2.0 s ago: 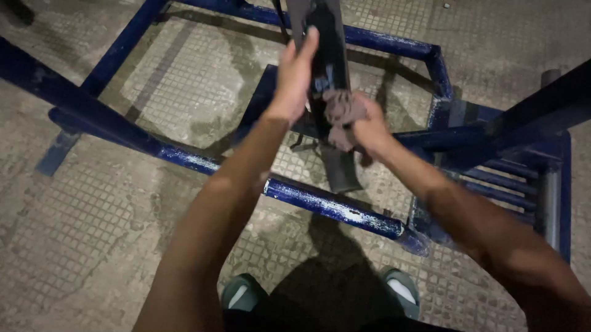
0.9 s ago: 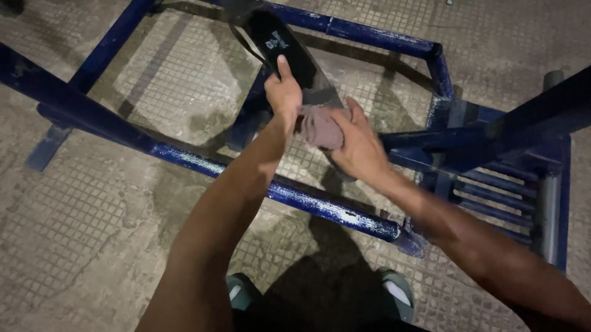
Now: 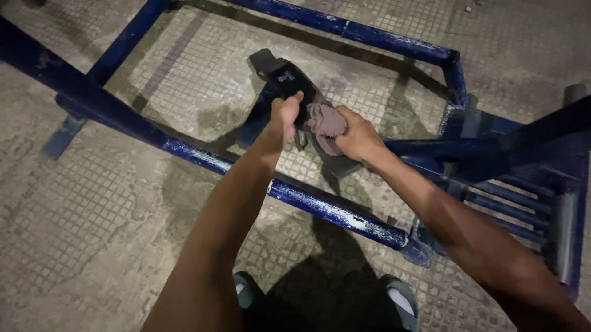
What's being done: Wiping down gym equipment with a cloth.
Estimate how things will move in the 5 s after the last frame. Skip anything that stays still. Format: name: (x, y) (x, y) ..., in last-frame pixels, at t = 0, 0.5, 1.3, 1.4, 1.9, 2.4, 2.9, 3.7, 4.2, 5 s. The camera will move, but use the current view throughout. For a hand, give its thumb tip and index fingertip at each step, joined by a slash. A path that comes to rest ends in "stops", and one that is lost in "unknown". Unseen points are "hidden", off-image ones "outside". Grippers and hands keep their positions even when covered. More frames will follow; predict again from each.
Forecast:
black arm blaster with strap: (298, 92) (288, 106) (291, 107) (288, 105) (287, 106) (288, 106) (289, 108) (285, 108) (286, 106) (262, 122)
mauve cleaning cloth: (326, 124) (319, 124) (312, 137) (302, 130) (304, 137) (305, 139) (321, 168) (304, 138) (319, 138) (295, 142)
left hand: (300, 90)/(297, 98) (291, 110)/(294, 120) (289, 119)/(294, 122) (285, 114)/(303, 116) (286, 118)/(299, 119) (285, 115)/(298, 121) (293, 117)/(287, 119) (288, 123)/(283, 122) (285, 118)/(281, 121) (284, 123)/(297, 126)
right hand: (329, 138)/(331, 112) (327, 130)/(325, 108) (326, 137)/(314, 123) (310, 135)/(305, 113) (316, 144)/(306, 118) (315, 142)/(304, 121) (338, 179)/(312, 160) (315, 135)/(303, 113) (327, 146)/(326, 128) (307, 145)/(304, 129)

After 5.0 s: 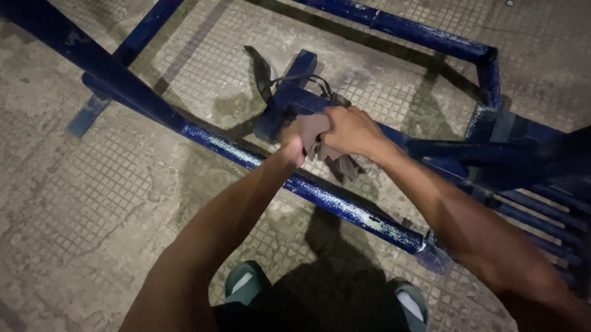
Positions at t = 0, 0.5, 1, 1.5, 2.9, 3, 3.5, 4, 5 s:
black arm blaster with strap: (282, 111) (278, 113) (271, 105) (271, 103) (332, 97) (331, 96) (333, 107) (327, 115) (346, 144)
mauve cleaning cloth: (315, 132) (329, 107) (306, 132) (304, 130) (355, 106) (355, 104) (356, 106) (358, 114) (337, 77)
left hand: (303, 113)/(317, 116) (289, 121)/(291, 122) (292, 112)/(298, 112) (286, 107)/(295, 107) (347, 160)/(346, 142) (353, 160)/(348, 138) (319, 103)/(314, 102) (285, 80)/(287, 82) (315, 105)/(310, 86)
right hand: (327, 136)/(325, 119) (339, 107)/(332, 98) (313, 150)/(297, 127) (313, 144)/(306, 121) (342, 105)/(337, 109) (346, 103)/(341, 109) (348, 111)/(346, 112) (359, 124)/(350, 115) (340, 94)/(346, 58)

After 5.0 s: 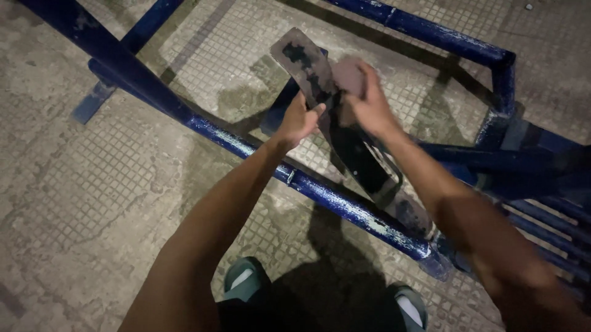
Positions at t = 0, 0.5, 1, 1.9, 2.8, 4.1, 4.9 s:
black arm blaster with strap: (353, 148) (358, 147) (358, 140) (368, 142) (361, 148) (350, 138) (354, 138)
mauve cleaning cloth: (348, 78) (330, 46) (328, 21) (338, 9) (335, 56) (359, 117) (377, 161)
left hand: (324, 106)/(319, 86) (337, 105)/(339, 90) (340, 87)/(342, 77) (351, 91)/(351, 79) (333, 95)/(333, 79) (325, 74)/(329, 70) (330, 93)/(330, 71)
right hand: (349, 97)/(359, 60) (342, 77)/(326, 49) (338, 52)/(323, 35) (355, 33)/(334, 14) (344, 82)/(325, 62) (357, 133)/(355, 126) (364, 153)/(368, 137)

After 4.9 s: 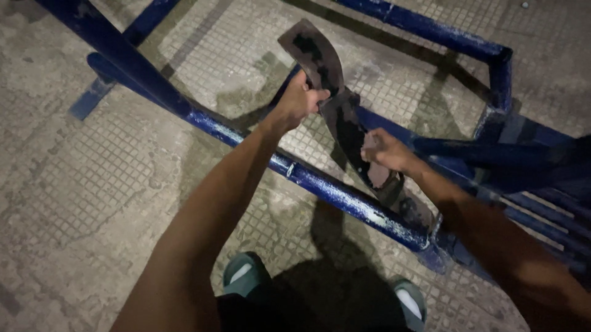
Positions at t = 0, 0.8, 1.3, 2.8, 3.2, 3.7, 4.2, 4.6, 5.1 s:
black arm blaster with strap: (353, 138) (371, 128) (370, 134) (396, 94) (397, 99) (393, 109) (393, 112) (392, 128) (392, 128)
mauve cleaning cloth: (376, 161) (385, 153) (381, 152) (374, 143) (380, 148) (390, 160) (391, 151) (394, 141) (398, 139)
left hand: (328, 92)/(328, 70) (347, 109)/(351, 106) (358, 105)/(363, 85) (411, 99)/(384, 58) (395, 113)/(365, 82) (390, 133)/(361, 106) (386, 129)/(368, 103) (404, 123)/(399, 115) (395, 124)/(401, 113)
right hand: (363, 153)/(367, 137) (374, 132)/(376, 123) (366, 125)/(358, 116) (379, 115)/(381, 106) (384, 133)/(384, 123) (389, 145)/(401, 135) (398, 140)/(403, 127) (410, 126)/(407, 106) (411, 142)/(418, 116)

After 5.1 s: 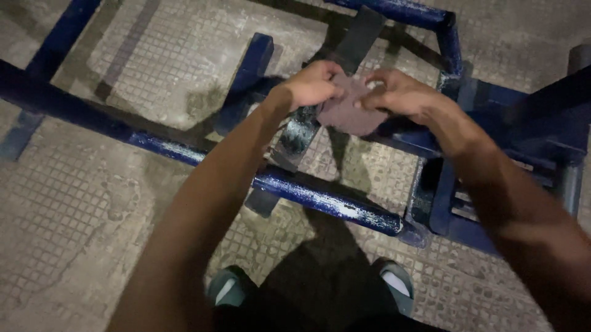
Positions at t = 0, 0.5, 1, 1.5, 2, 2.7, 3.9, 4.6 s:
black arm blaster with strap: (307, 115) (307, 115) (307, 115) (307, 115) (307, 115) (307, 115) (317, 88) (316, 87)
mauve cleaning cloth: (351, 109) (333, 151) (335, 159) (336, 174) (325, 187) (331, 190) (324, 198) (324, 198)
left hand: (343, 94)/(348, 82) (326, 125)/(335, 100) (326, 149)/(338, 118) (320, 169)/(324, 159) (306, 180)/(310, 170) (321, 181)/(320, 148) (327, 127)/(298, 91) (327, 125)/(303, 84)
right hand: (358, 109)/(363, 82) (359, 145)/(344, 127) (352, 120)/(344, 119) (354, 165)/(347, 162) (346, 188)/(341, 170) (333, 175)/(334, 168) (332, 97)/(336, 98) (343, 92)/(344, 89)

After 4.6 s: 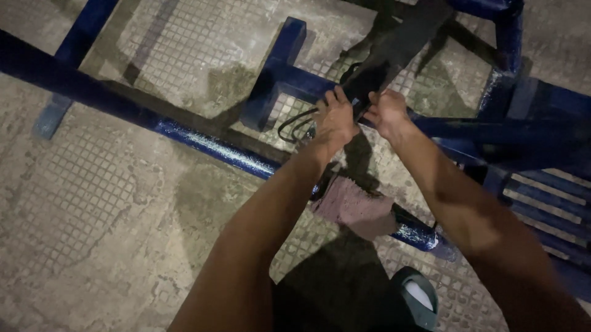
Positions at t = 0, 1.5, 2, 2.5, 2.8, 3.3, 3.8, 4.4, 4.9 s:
black arm blaster with strap: (356, 100) (375, 53) outside hidden hidden hidden hidden hidden hidden
left hand: (358, 131)/(335, 86) (351, 80)/(373, 17) (327, 60)/outside unknown
right hand: (378, 94)/(379, 92) (393, 79)/(383, 16) (374, 54)/outside unknown

